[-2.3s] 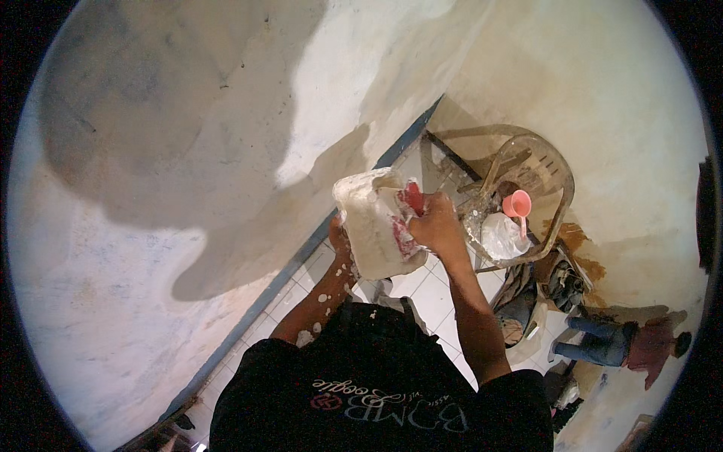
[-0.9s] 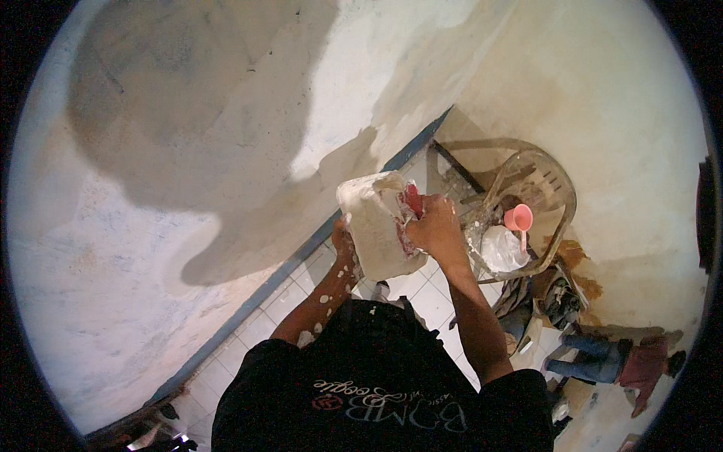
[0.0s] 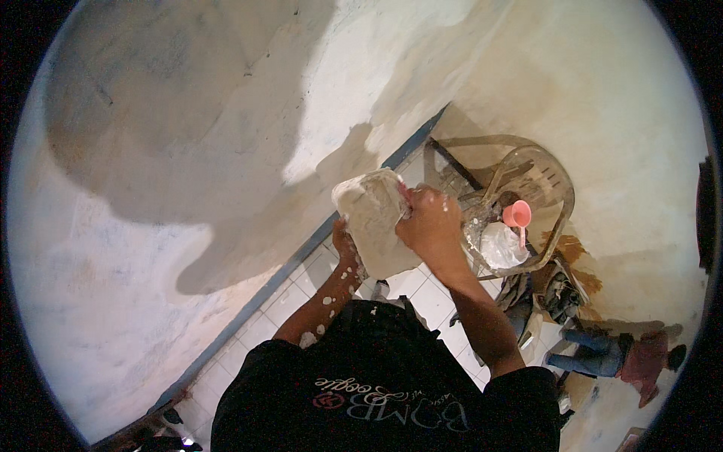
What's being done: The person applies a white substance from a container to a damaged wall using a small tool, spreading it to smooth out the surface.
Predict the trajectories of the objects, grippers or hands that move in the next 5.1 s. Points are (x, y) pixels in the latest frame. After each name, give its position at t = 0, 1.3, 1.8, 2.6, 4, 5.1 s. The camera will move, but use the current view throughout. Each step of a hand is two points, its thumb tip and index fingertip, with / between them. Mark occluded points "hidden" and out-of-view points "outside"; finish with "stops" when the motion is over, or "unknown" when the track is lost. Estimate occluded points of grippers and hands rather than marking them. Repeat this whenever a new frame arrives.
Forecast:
red plastic putty scrapers: (404, 200) (407, 209) (415, 204) (388, 217) (404, 227) (392, 218)
left hand: (346, 216)/(372, 202) (334, 215)/(358, 202) (338, 214)/(360, 200) (345, 212)/(369, 203) (356, 214)/(370, 206) (333, 224)/(348, 216)
right hand: (410, 217)/(410, 198) (410, 219)/(408, 207) (418, 209)/(419, 199) (395, 217)/(392, 212) (402, 222)/(402, 221) (396, 211)/(390, 212)

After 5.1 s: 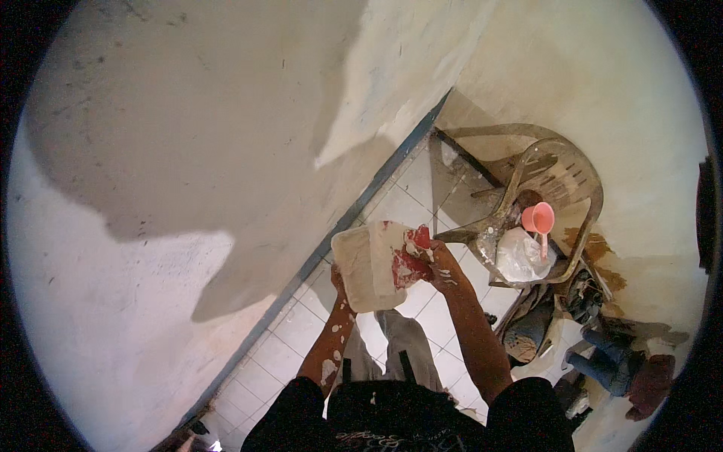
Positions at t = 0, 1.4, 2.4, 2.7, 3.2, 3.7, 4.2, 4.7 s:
white rectangular plaster tray: (372, 266) (259, 353) (271, 383) (271, 374) (274, 370) (268, 371) (269, 367) (264, 373)
red plastic putty scrapers: (410, 254) (358, 201) (315, 218) (322, 211) (341, 206) (337, 211) (337, 215) (329, 220)
left hand: (333, 265)/(352, 252) (234, 341)/(263, 329) (245, 383)/(267, 362) (246, 375)/(268, 355) (251, 368)/(272, 351) (242, 369)/(266, 350) stops
right hand: (414, 244)/(406, 246) (359, 207)/(357, 203) (322, 223)/(325, 213) (312, 224)/(322, 206) (340, 210)/(342, 204) (317, 224)/(324, 213) (330, 226)/(331, 222) (325, 229)/(327, 222)

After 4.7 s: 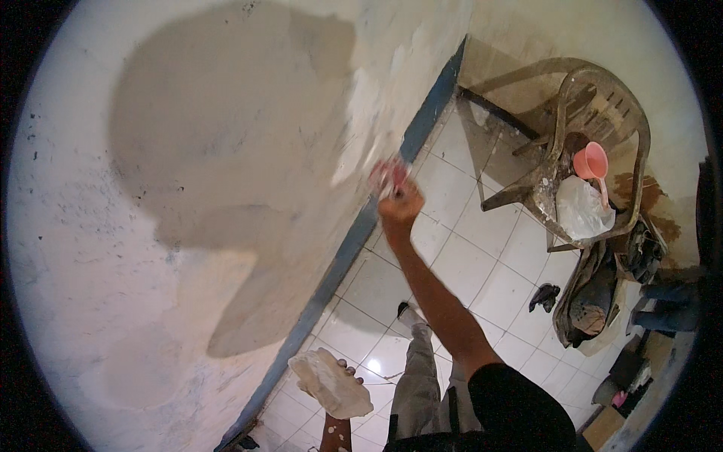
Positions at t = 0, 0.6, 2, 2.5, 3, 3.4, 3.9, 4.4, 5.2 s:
red plastic putty scrapers: (389, 175) (397, 141) (411, 143) (371, 192) (368, 195) (378, 192) (362, 204) (354, 229) (399, 160)
left hand: (306, 380)/(329, 358) (309, 374)/(334, 353) (306, 386)/(330, 364) (309, 387)/(328, 368) (311, 387)/(330, 368) (309, 385)/(330, 366) (308, 387)/(326, 369) (300, 391)/(323, 371) (300, 385)/(324, 365)
right hand: (385, 187)/(386, 178) (393, 154)/(397, 152) (410, 155)/(414, 148) (364, 209)/(371, 192) (369, 205)/(370, 199) (369, 212)/(376, 200) (366, 218)/(372, 209) (360, 230)/(363, 220) (392, 177)/(388, 177)

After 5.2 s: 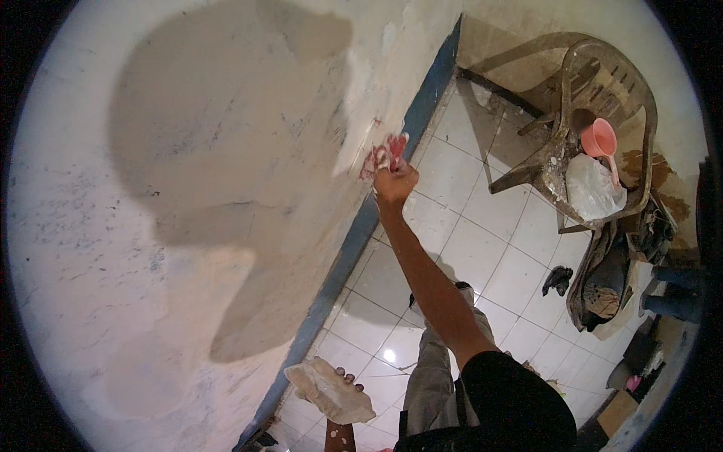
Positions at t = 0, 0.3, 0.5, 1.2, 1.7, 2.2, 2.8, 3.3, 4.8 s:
red plastic putty scrapers: (384, 153) (333, 224) (385, 134) (384, 120) (391, 129) (396, 152) (393, 157) (380, 202) (383, 182)
right hand: (378, 171)/(374, 171) (344, 225)/(340, 202) (372, 165)/(378, 146) (383, 139)/(380, 128) (389, 149)/(388, 130) (386, 173)/(390, 150) (390, 162)/(393, 155) (369, 218)/(373, 201) (380, 198)/(381, 185)

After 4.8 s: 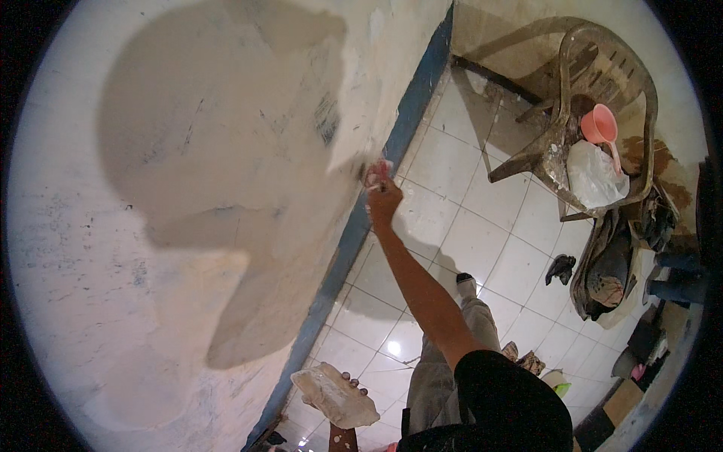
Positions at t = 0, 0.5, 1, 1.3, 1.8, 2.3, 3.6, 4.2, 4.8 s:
red plastic putty scrapers: (377, 174) (367, 180) (378, 140) (373, 192) (337, 198) (385, 128) (386, 131) (375, 198) (391, 166)
right hand: (375, 191)/(375, 177) (369, 196)/(371, 188) (375, 156)/(373, 156) (381, 187)/(377, 184) (337, 212)/(338, 185) (387, 151)/(389, 136) (390, 143)/(390, 131) (373, 206)/(369, 194) (392, 182)/(389, 174)

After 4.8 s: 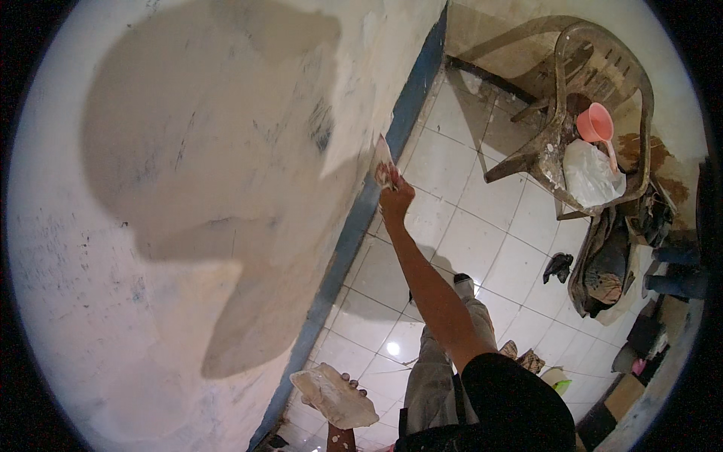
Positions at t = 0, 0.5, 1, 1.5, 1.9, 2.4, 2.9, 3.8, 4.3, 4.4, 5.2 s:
white rectangular plaster tray: (334, 394) (331, 396) (333, 396) (334, 397) (338, 391) (367, 385) (447, 391) (466, 418) (475, 433) (477, 436) (441, 423)
red plastic putty scrapers: (385, 169) (376, 158) (392, 177) (387, 190) (388, 285) (434, 388) (537, 432) (559, 423) outside (565, 451) (518, 427)
left hand: (303, 398)/(331, 375) (299, 400)/(328, 376) (302, 401)/(329, 377) (303, 403)/(327, 380) (304, 396)/(334, 371) (293, 393)/(345, 351) (361, 402)/(411, 350) unknown
right hand: (387, 186)/(384, 178) (377, 187)/(376, 173) (386, 191)/(385, 181) (377, 206)/(378, 195) (384, 289)/(382, 276) (439, 389)/(437, 359) (532, 448)/(528, 418) (553, 429)/(545, 413) outside/(554, 450) outside/(561, 443) (522, 422)/(515, 409)

